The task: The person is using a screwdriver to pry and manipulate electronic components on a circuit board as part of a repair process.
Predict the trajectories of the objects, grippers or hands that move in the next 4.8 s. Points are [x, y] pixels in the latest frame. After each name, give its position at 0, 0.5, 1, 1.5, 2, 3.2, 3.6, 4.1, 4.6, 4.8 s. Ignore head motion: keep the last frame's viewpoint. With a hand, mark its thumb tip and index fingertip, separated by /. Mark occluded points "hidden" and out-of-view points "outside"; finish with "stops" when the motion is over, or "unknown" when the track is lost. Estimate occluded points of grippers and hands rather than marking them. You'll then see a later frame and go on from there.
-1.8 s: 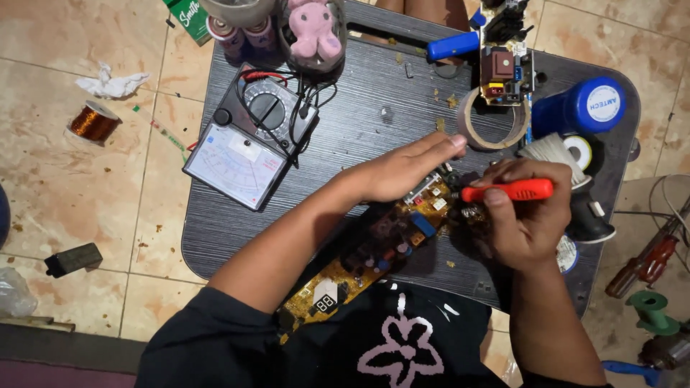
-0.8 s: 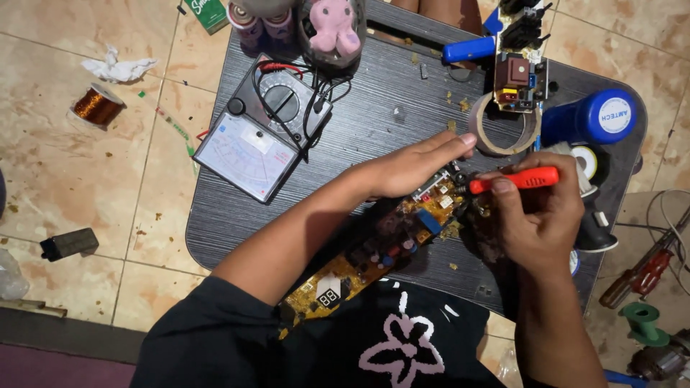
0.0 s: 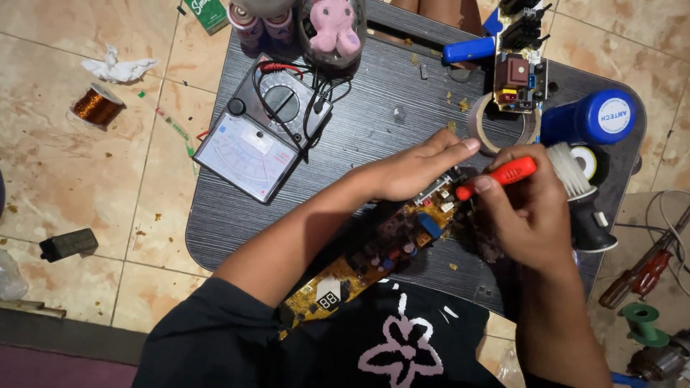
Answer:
red-handled screwdriver: [494, 180] [496, 195] [507, 199] [492, 192] [485, 192] [511, 217] [507, 208] [502, 217] [472, 241] [468, 242]
left hand: [473, 142]/[468, 160] [473, 141]/[470, 155] [472, 142]/[475, 152] [475, 144]/[472, 158] [475, 140]/[465, 162] [452, 126]/[463, 156] [450, 128]/[463, 155] [450, 124]/[460, 155] stops
right hand: [483, 178]/[497, 164] [489, 193]/[499, 182] [499, 197]/[518, 186] [478, 188]/[500, 178] [470, 187]/[487, 179] [500, 212]/[525, 213] [501, 198]/[520, 198] [494, 212]/[513, 212] [457, 239]/[485, 257] [450, 240]/[477, 252]

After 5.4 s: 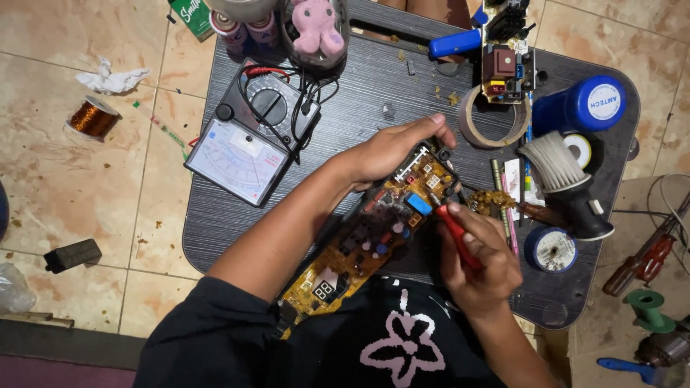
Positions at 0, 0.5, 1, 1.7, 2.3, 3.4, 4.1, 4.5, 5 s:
red-handled screwdriver: [456, 233] [451, 230] [454, 232] [458, 231] [500, 228] [486, 151] [477, 159] [484, 180] [479, 225]
left hand: [435, 115]/[451, 149] [435, 115]/[452, 147] [441, 119]/[457, 154] [439, 120]/[453, 155] [442, 126]/[458, 162] [436, 123]/[459, 151] [441, 123]/[448, 149] [429, 112]/[449, 112] [420, 102]/[442, 138]
right hand: [441, 224]/[461, 239] [433, 223]/[452, 241] [436, 229]/[458, 243] [441, 226]/[465, 238] [483, 219]/[525, 229] [464, 148]/[492, 143] [457, 161]/[477, 151] [463, 173]/[482, 171] [460, 217]/[496, 231]

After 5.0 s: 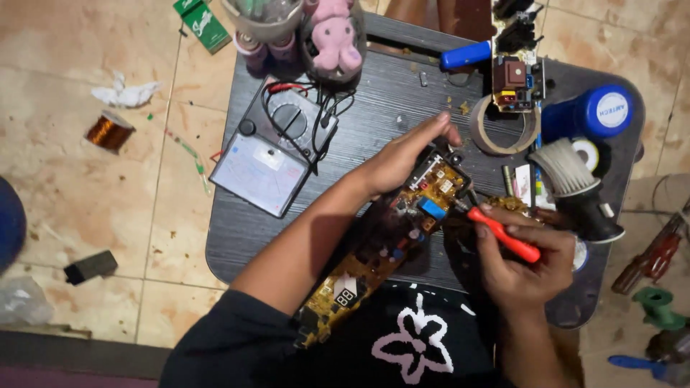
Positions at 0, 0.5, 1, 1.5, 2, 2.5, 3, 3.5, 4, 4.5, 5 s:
red-handled screwdriver: [499, 232] [482, 229] [466, 219] [452, 207] [454, 205] [513, 218] [474, 228] [462, 219] [458, 220] [458, 219] [487, 212]
left hand: [440, 116]/[459, 149] [445, 117]/[465, 145] [438, 98]/[477, 135] [445, 100]/[484, 141] [441, 100]/[477, 138] [445, 111]/[467, 148] [439, 135]/[467, 140] [431, 139]/[472, 140] [430, 138]/[474, 146] [434, 144]/[474, 148] [443, 146]/[470, 157]
right hand: [480, 225]/[516, 238] [463, 223]/[491, 226] [456, 211]/[458, 200] [447, 209]/[453, 197] [449, 207]/[454, 200] [511, 214]/[523, 208] [464, 228]/[472, 211] [455, 219]/[457, 207] [449, 218]/[455, 205] [450, 218]/[453, 199] [465, 205]/[487, 197]

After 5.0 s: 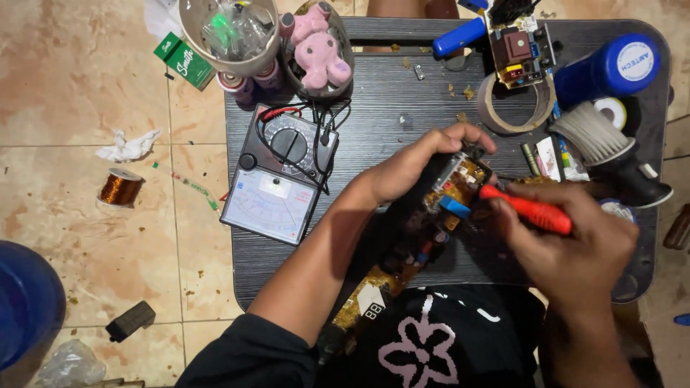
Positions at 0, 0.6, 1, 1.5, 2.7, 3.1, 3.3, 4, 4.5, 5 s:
red-handled screwdriver: [522, 206] [553, 162] [538, 157] [516, 153] [517, 225] [540, 238] [526, 225] [517, 211] [522, 206] [522, 196]
left hand: [458, 144]/[490, 150] [454, 137]/[490, 154] [454, 139]/[490, 150] [452, 146]/[479, 144] [452, 147]/[477, 143] [450, 140]/[478, 140] [449, 140]/[478, 140] [450, 138]/[480, 140] [452, 141]/[484, 143] [450, 143]/[486, 142]
right hand: [495, 203]/[518, 190] [534, 147]/[543, 154] [513, 147]/[526, 154] [492, 154]/[503, 166] [498, 221]/[515, 225] [525, 230]/[535, 224] [510, 216]/[522, 215] [504, 199]/[510, 206] [508, 195]/[513, 208] [501, 189]/[511, 202]

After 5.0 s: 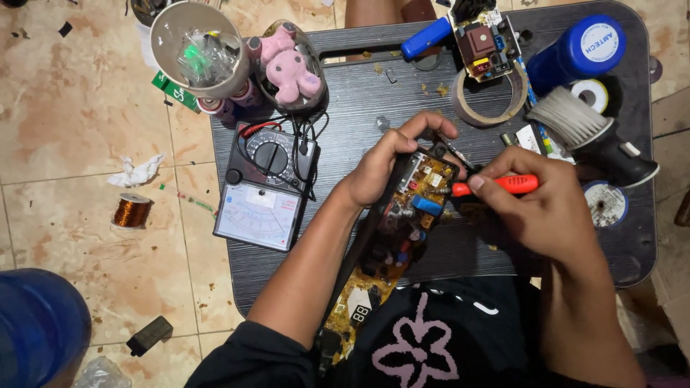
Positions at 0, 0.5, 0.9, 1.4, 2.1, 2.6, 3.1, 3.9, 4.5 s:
red-handled screwdriver: [495, 186] [494, 185] [496, 192] [498, 196] [502, 205] [515, 213] [490, 220] [474, 219] [466, 214]
left hand: [415, 142]/[451, 137] [417, 146]/[453, 139] [419, 145]/[453, 139] [421, 147]/[455, 139] [416, 143]/[456, 139] [429, 140]/[450, 103] [414, 138]/[458, 111] [397, 130]/[449, 122] [401, 132]/[456, 126]
right hand: [473, 181]/[485, 193] [472, 189]/[491, 198] [476, 197]/[492, 204] [479, 201]/[489, 206] [482, 213]/[496, 218] [503, 210]/[503, 208] [476, 209]/[489, 210] [461, 214]/[461, 201] [455, 210]/[451, 200]

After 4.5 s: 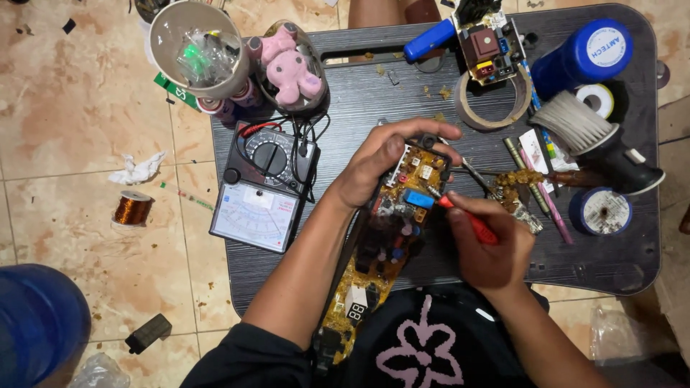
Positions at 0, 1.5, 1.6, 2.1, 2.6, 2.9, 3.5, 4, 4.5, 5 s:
red-handled screwdriver: [467, 219] [501, 222] [505, 222] [490, 232] [476, 230] [477, 228] [488, 244] [488, 238] [477, 225] [484, 238]
left hand: [401, 136]/[458, 130] [420, 167]/[465, 139] [420, 169]/[466, 140] [420, 161]/[463, 137] [407, 145]/[456, 132] [407, 146]/[456, 131] [423, 149]/[458, 130] [418, 142]/[454, 133] [402, 134]/[449, 123] [412, 147]/[447, 124]
right hand: [456, 215]/[451, 204] [486, 223]/[472, 210] [493, 215]/[475, 209] [477, 221]/[480, 213] [464, 225]/[463, 213] [463, 226]/[459, 210] [480, 240]/[476, 222] [478, 228]/[480, 214] [463, 219]/[459, 207] [458, 229]/[458, 220]

